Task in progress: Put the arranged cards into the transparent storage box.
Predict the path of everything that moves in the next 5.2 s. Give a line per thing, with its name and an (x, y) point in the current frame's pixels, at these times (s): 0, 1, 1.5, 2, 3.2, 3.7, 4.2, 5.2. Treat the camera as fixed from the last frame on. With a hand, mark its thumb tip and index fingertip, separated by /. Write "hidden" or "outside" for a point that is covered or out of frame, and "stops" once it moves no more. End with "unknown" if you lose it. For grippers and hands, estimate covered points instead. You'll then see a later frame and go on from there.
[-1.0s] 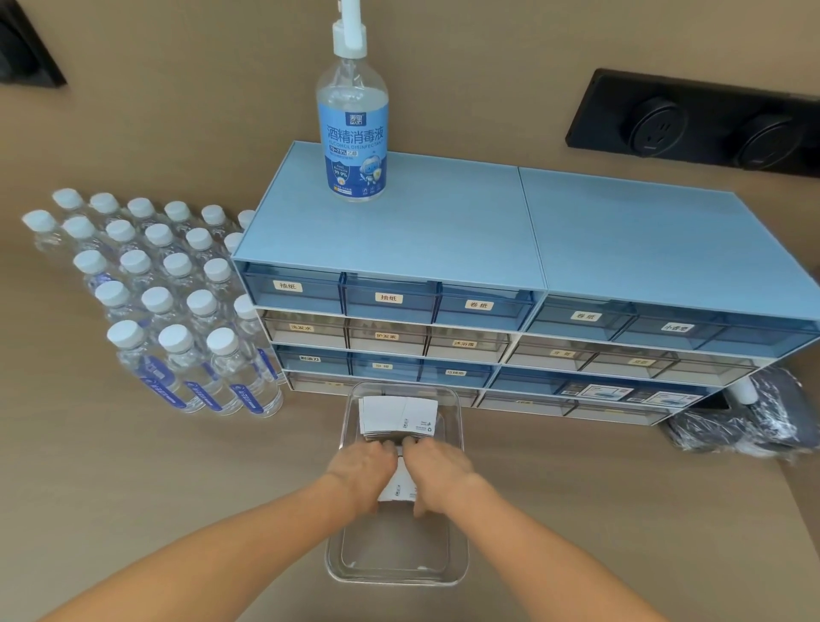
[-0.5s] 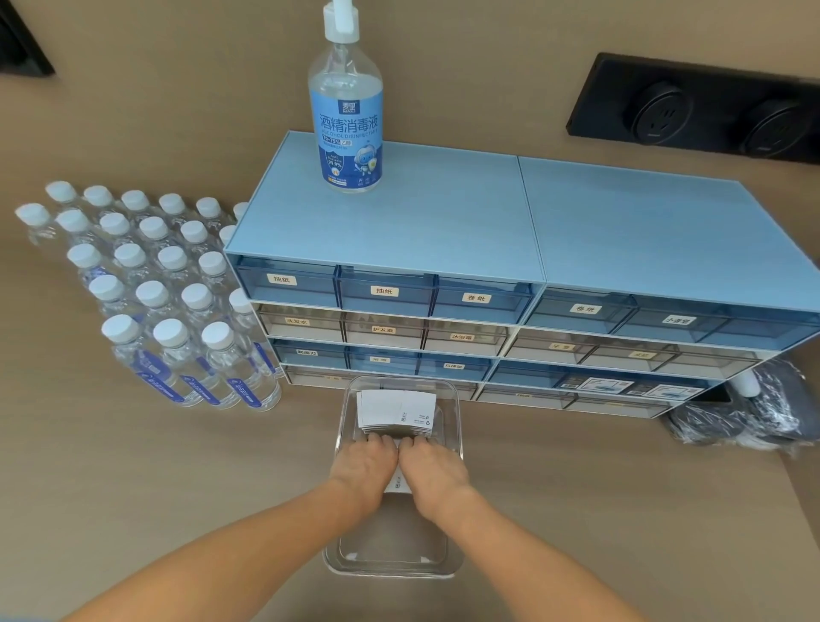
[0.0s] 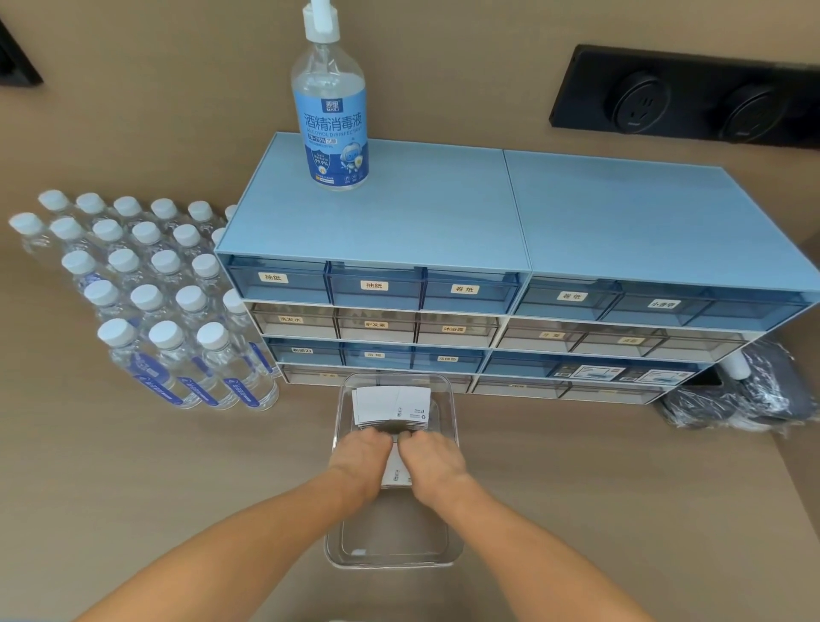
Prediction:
stack of white cards: (395, 463) (379, 466) (399, 465) (399, 462) (397, 474) (395, 480) stops
transparent storage box: (393, 472) (393, 472) (393, 472) (393, 472) (394, 489) (393, 489) (392, 491) (398, 496)
left hand: (365, 472)/(377, 449) (383, 514)/(381, 530) (381, 413)/(359, 428) (370, 422)/(368, 435) (360, 474)/(382, 453) (361, 482)/(378, 455) (359, 487)/(374, 465) (373, 495)/(386, 461)
right hand: (427, 473)/(412, 441) (418, 489)/(398, 443) (402, 410)/(416, 420) (413, 417)/(409, 438) (424, 480)/(407, 452) (423, 486)/(406, 458) stops

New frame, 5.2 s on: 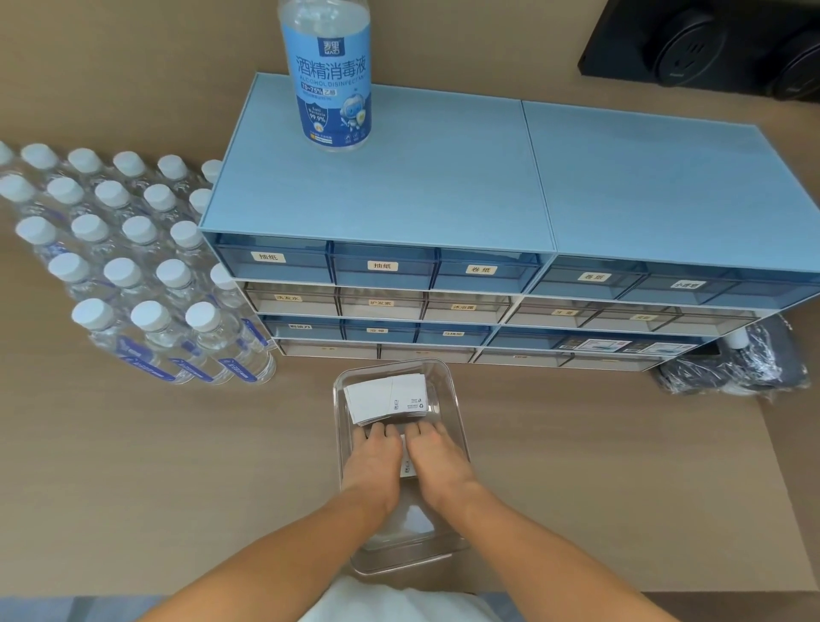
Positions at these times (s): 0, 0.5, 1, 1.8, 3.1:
left hand: (378, 468)/(390, 434) (383, 473)/(389, 434) (387, 481)/(382, 432) (360, 359)/(367, 379) (388, 416)/(380, 434)
right hand: (428, 458)/(412, 431) (426, 465)/(406, 430) (424, 472)/(413, 428) (428, 390)/(416, 392) (420, 415)/(419, 424)

